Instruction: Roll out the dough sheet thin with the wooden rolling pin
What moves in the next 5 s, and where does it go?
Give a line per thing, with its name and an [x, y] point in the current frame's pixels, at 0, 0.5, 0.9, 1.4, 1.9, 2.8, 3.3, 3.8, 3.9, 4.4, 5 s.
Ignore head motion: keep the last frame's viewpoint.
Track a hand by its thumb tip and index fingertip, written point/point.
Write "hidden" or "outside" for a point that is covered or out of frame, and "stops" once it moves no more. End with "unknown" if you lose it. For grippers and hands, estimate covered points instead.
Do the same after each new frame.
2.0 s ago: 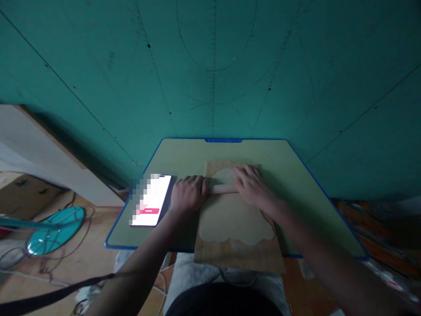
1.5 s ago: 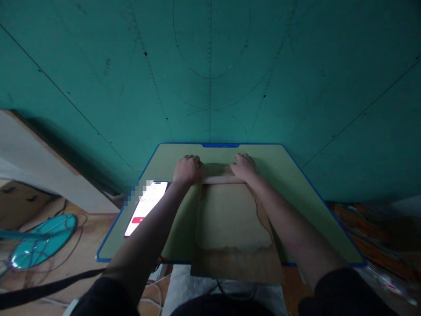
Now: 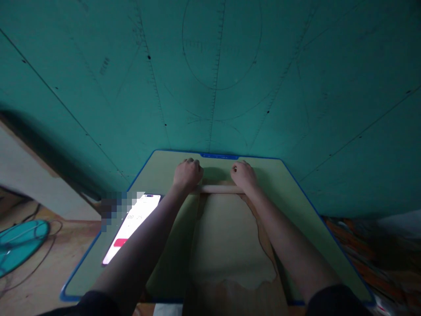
wooden rolling pin: [217, 189] [215, 211] [217, 238] [214, 228] [210, 245] [208, 273] [219, 235] [215, 272] [217, 262] [223, 282] [225, 250]
left hand: [197, 167]/[197, 168] [202, 210]/[196, 196] [197, 262]/[196, 236] [193, 216]/[194, 203] [192, 247]/[194, 226] outside/[195, 276] [216, 241]/[208, 223] [201, 287]/[204, 257] [210, 268]/[207, 242] outside/[218, 280] [224, 262]/[219, 237]
right hand: [234, 169]/[230, 170] [235, 206]/[229, 197] [248, 262]/[239, 230] [230, 208]/[223, 195] [226, 222]/[220, 203] [225, 296]/[225, 256] [227, 227]/[227, 208] [231, 295]/[226, 259] [230, 274]/[226, 245] [243, 293]/[240, 257] [241, 237]/[239, 221]

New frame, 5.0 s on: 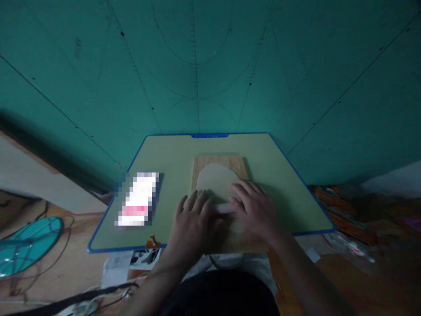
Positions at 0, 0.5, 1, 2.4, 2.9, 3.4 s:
wooden rolling pin: [218, 209] [218, 215] [219, 201] [261, 178] stops
left hand: [218, 217]/[213, 200] [221, 232]/[218, 207] [181, 211]/[174, 190] [197, 222]/[193, 196] [189, 225]/[192, 204] [192, 217]/[193, 197]
right hand: [231, 197]/[230, 187] [235, 219]/[234, 200] [241, 208]/[240, 200] [269, 198]/[261, 198] [269, 199]/[261, 205] [271, 199]/[261, 205]

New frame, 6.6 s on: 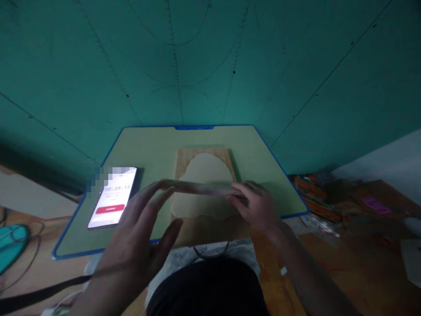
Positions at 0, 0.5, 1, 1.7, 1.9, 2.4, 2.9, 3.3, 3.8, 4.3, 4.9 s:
wooden rolling pin: [204, 189] [198, 203] [197, 219] [195, 202] [194, 213] [198, 201] [199, 207] [200, 214] [200, 211] [206, 228] [219, 216]
left hand: [175, 222]/[172, 192] [176, 214]/[183, 196] [174, 252]/[184, 228] [177, 207]/[175, 184] [175, 232]/[176, 202] [183, 208]/[180, 186] [180, 221]/[179, 199] [176, 234]/[180, 212] [178, 223]/[181, 201] [173, 257]/[188, 243] [207, 270]/[223, 243]
right hand: [227, 195]/[228, 189] [210, 180]/[208, 178] [221, 198]/[213, 186] [217, 181]/[210, 170] [219, 203]/[214, 190] [219, 184]/[215, 175] [228, 186]/[218, 180] [234, 202]/[225, 187] [230, 198]/[222, 184] [235, 193]/[227, 181] [211, 171]/[209, 166]

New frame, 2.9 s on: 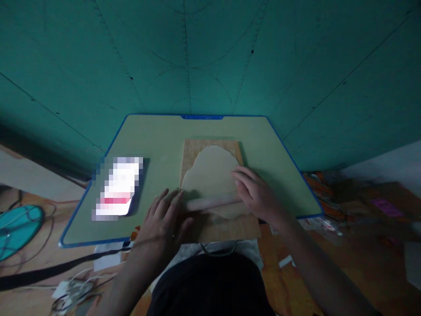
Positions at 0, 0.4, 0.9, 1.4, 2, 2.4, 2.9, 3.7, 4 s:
wooden rolling pin: [207, 203] [207, 211] [208, 207] [214, 226] [227, 213] [239, 218] [240, 219] [250, 223] [250, 223]
left hand: [186, 216]/[186, 193] [182, 229]/[187, 208] [185, 219]/[188, 196] [180, 253]/[195, 240] [214, 268]/[233, 243] [236, 280]/[259, 267] [236, 288]/[262, 283] [246, 277]/[261, 274] [244, 274]/[258, 274]
right hand: [238, 183]/[227, 175] [243, 199]/[234, 182] [239, 194]/[231, 180] [245, 191]/[237, 177] [219, 165]/[217, 160] [238, 174]/[231, 161] [238, 175]/[227, 161] [262, 184]/[250, 173] [267, 187]/[258, 185]

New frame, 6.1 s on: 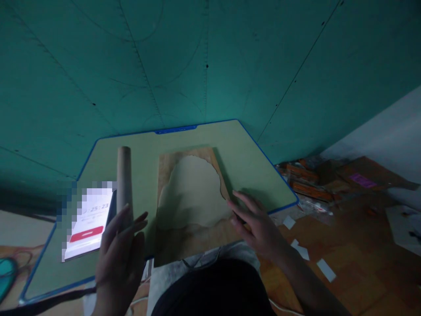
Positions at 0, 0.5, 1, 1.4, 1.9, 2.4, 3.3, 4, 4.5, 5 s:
wooden rolling pin: [124, 197] [141, 198] [142, 198] [141, 198] [141, 198] [142, 198] [146, 197] [146, 196] [175, 213] [176, 209]
left hand: [141, 235]/[146, 229] [154, 234]/[164, 227] [152, 236]/[165, 232] [152, 236]/[165, 232] [149, 238]/[163, 233] [152, 236]/[163, 232] [157, 231]/[168, 224] [159, 230]/[170, 226] [169, 274]/[195, 256] [176, 271]/[186, 243]
right hand: [233, 219]/[222, 203] [236, 227]/[226, 208] [233, 223]/[222, 207] [240, 227]/[232, 218] [225, 213]/[220, 204] [236, 222]/[228, 212] [232, 224]/[223, 206] [226, 216]/[220, 199] [194, 193]/[187, 175] [163, 177]/[162, 168]

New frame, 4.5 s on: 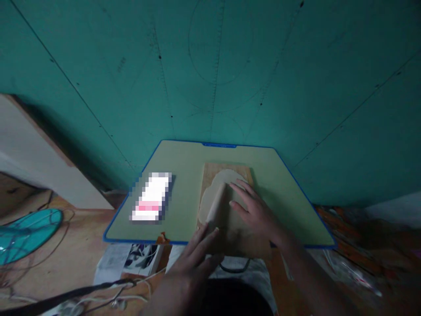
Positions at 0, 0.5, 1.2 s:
left hand: [200, 264]/[225, 257] [205, 265]/[218, 242] [211, 261]/[224, 234]
right hand: [232, 201]/[227, 184] [204, 180]/[203, 172] [203, 180]/[199, 174]

